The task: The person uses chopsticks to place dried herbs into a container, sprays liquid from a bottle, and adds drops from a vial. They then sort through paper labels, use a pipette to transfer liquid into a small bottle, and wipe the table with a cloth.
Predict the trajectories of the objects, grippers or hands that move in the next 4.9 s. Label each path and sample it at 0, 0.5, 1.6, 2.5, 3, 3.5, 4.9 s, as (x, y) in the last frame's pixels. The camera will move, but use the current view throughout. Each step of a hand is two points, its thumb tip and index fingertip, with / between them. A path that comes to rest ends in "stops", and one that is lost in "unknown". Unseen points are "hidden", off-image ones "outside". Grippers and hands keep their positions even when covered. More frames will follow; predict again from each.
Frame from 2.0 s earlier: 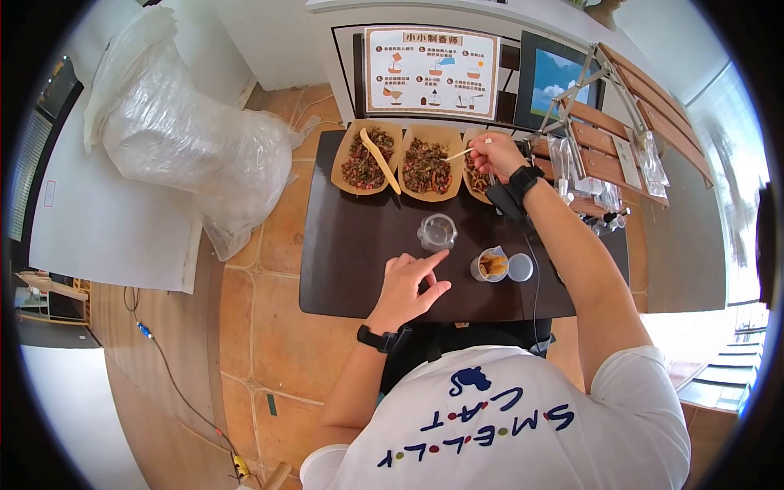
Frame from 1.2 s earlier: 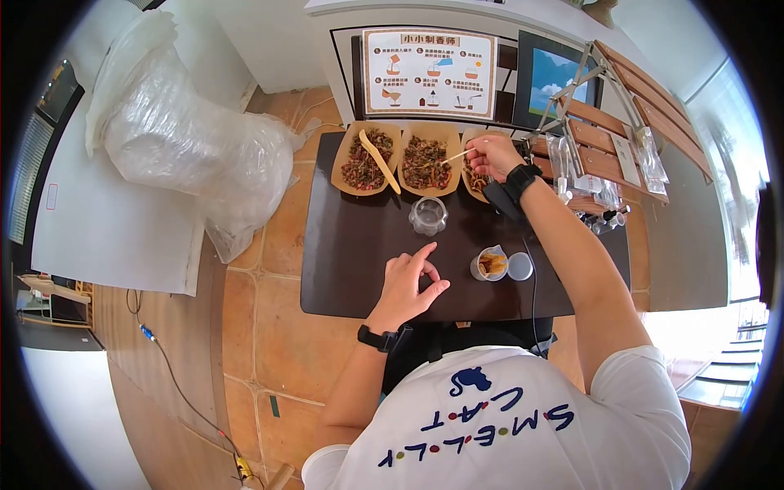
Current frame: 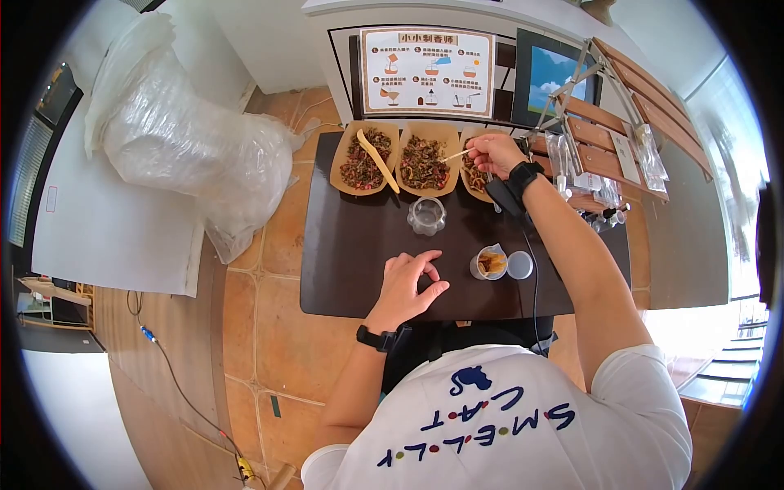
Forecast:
small long-handled cream spoon: (459, 154) (460, 159) (461, 159) (443, 175) (461, 156) (457, 161) (448, 160)
right hand: (472, 142)/(466, 146) (472, 145)/(467, 149) (478, 146)/(473, 151) (464, 165)/(456, 166) (473, 140)/(469, 147) (471, 146)/(467, 151) (469, 145)/(460, 150)

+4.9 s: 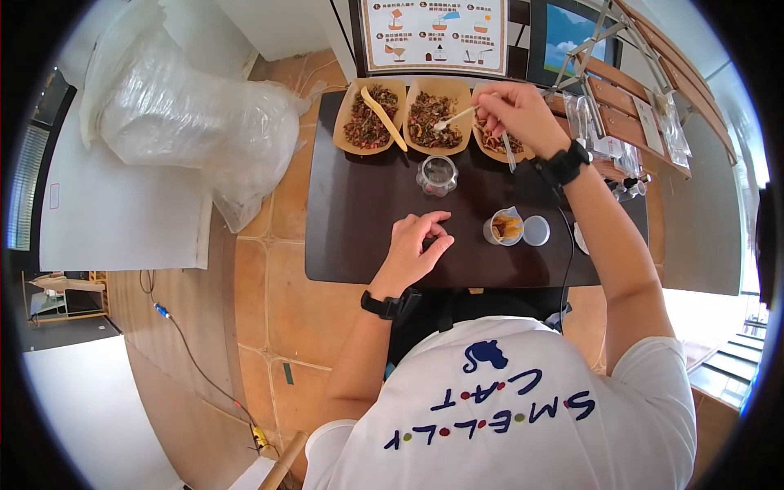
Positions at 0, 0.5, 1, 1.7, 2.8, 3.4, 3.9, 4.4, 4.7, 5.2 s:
small long-handled cream spoon: (459, 115) (466, 117) (466, 117) (461, 146) (470, 120) (466, 121) (470, 112) (467, 114) (464, 116) (463, 142)
right hand: (482, 100)/(472, 106) (486, 99)/(480, 105) (487, 104)/(480, 108) (487, 124)/(475, 131) (487, 106)/(480, 111) (487, 107)/(480, 111) (492, 99)/(484, 103) (484, 103)/(478, 107) (489, 105)/(482, 108) (493, 121)/(481, 127)

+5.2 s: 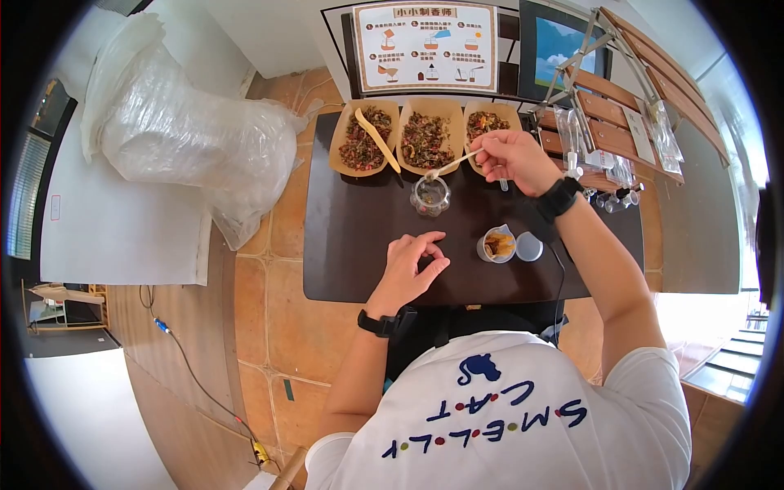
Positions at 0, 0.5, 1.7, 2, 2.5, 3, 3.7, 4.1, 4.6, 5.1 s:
small clear glass jar: (430, 196) (430, 196) (441, 195) (454, 209) (461, 229) stops
small long-handled cream spoon: (454, 163) (462, 133) (470, 143) stops
clear spray bottle with blue label: hidden hidden (560, 188) (560, 188) (560, 180) (549, 229) (479, 265) (482, 264) (480, 268) (410, 250)
white spray pump cap with tube: hidden hidden (578, 175) (578, 175) (589, 190) (605, 214) (540, 245) (554, 242) (561, 241) (591, 220)
left hand: (446, 264)/(442, 240) (445, 264)/(441, 243) (442, 214)/(422, 172) (450, 221)/(447, 188) (450, 247)/(428, 198) (516, 261)/(492, 193) (505, 284)/(489, 246) (502, 283)/(487, 244) (492, 287)/(480, 250) (434, 263)/(413, 235)
right hand: (483, 141)/(472, 147) (478, 122)/(468, 126) (594, 226)/(593, 216) (598, 224)/(601, 209) (571, 190)/(579, 171) (596, 228)/(610, 208) (543, 267)/(546, 234) (551, 262)/(555, 227) (560, 253)/(565, 234) (584, 231)/(591, 212)

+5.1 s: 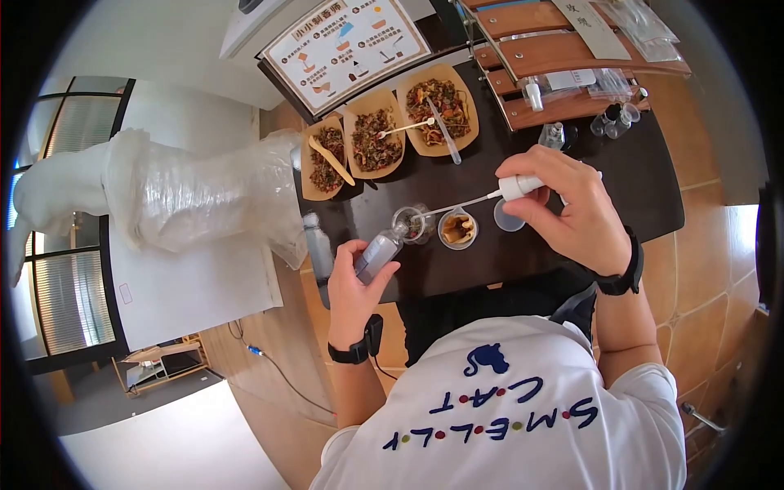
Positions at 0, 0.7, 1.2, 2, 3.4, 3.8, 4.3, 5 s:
small clear glass jar: (413, 224) (413, 224) (413, 224) (413, 224) (413, 224) (413, 224) (413, 224) (392, 237)
clear spray bottle with blue label: (379, 255) (379, 250) (380, 251) (413, 260) (509, 135) (523, 134) stops
white spray pump cap with tube: (518, 186) (515, 193) (518, 184) (468, 227) (538, 126) (525, 117) stops
left hand: (393, 265)/(365, 245) (393, 259)/(372, 233) (395, 264)/(376, 237) (434, 278)/(410, 240) (419, 260)/(338, 207) (431, 254)/(375, 204) (432, 244)/(399, 202) (422, 255)/(376, 209)
right hand: (512, 204)/(508, 177) (511, 211)/(504, 182) (512, 200)/(506, 175) (470, 248)/(463, 223) (534, 137)/(544, 121) (524, 129)/(529, 116) (533, 131)/(530, 102) (511, 225)/(496, 194)

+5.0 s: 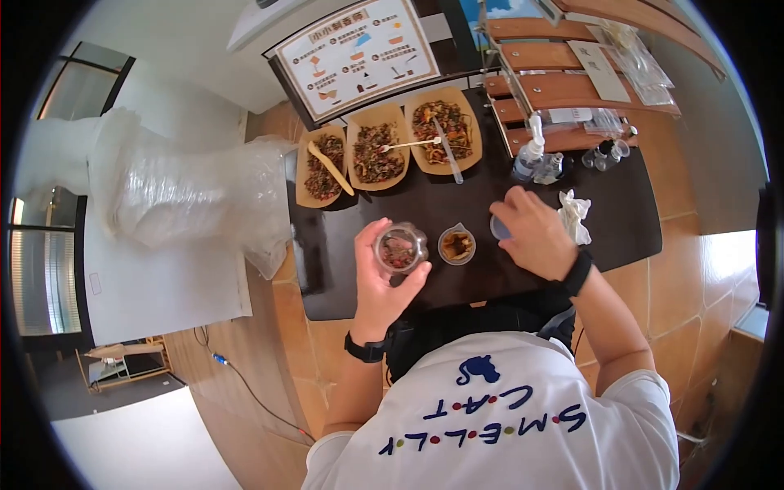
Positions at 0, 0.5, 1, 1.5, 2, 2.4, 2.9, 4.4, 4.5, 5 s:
small clear glass jar: (401, 247) (435, 265) (415, 267) (382, 251) (396, 249) (395, 251) (400, 243) stops
round translucent jar lid: (502, 225) (439, 258) (413, 262) (378, 246) (388, 249) (388, 249) (394, 242) stops
left hand: (424, 268)/(383, 219) (453, 283)/(425, 229) (436, 281)/(399, 228) (403, 263)/(364, 230) (418, 267)/(372, 232) (416, 268)/(375, 232) (421, 268)/(376, 230) (309, 201)/(311, 197) (312, 202)/(311, 196) (359, 196)/(352, 187)
right hand: (507, 245)/(496, 215) (452, 282)/(434, 250) (447, 284)/(416, 245) (554, 194)/(558, 171) (560, 197)/(555, 190) (556, 191)/(553, 180) (466, 277)/(452, 217) (494, 254)/(493, 227) stops

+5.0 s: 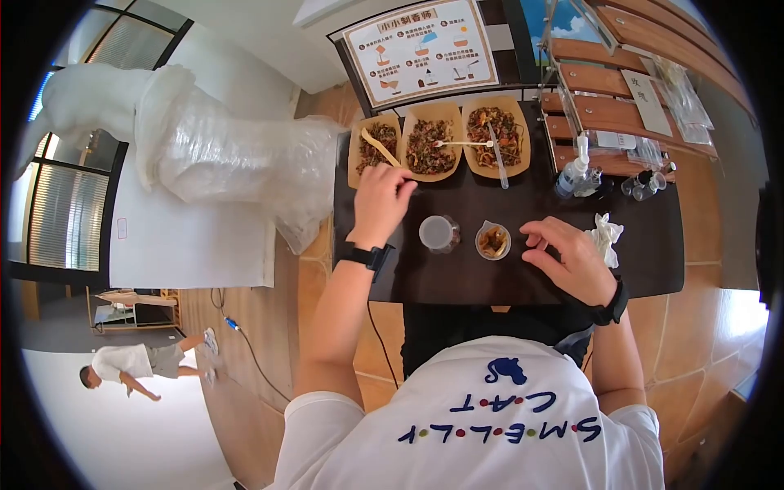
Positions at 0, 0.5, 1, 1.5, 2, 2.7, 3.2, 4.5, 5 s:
small clear glass jar: (440, 234) (440, 234) (440, 234) (440, 234) (440, 234) (441, 234) (444, 237) (435, 252) (436, 239)
round translucent jar lid: (436, 233) (436, 233) (436, 233) (436, 233) (436, 233) (435, 232) (439, 235) (428, 255) (430, 240)
left hand: (409, 183)/(404, 174) (431, 185)/(431, 179) (466, 183)/(466, 173) (476, 201)/(480, 182) (448, 210)/(436, 166) (455, 257)/(417, 217) (456, 257)/(427, 221) (450, 269)/(418, 228) (452, 260)/(419, 222)
right hand: (529, 257)/(530, 234) (546, 261)/(548, 241) (548, 265)/(550, 246) (553, 270)/(556, 250) (543, 269)/(547, 235) (499, 257)/(489, 223) (500, 258)/(495, 222) (509, 261)/(516, 209) (516, 261)/(522, 214)

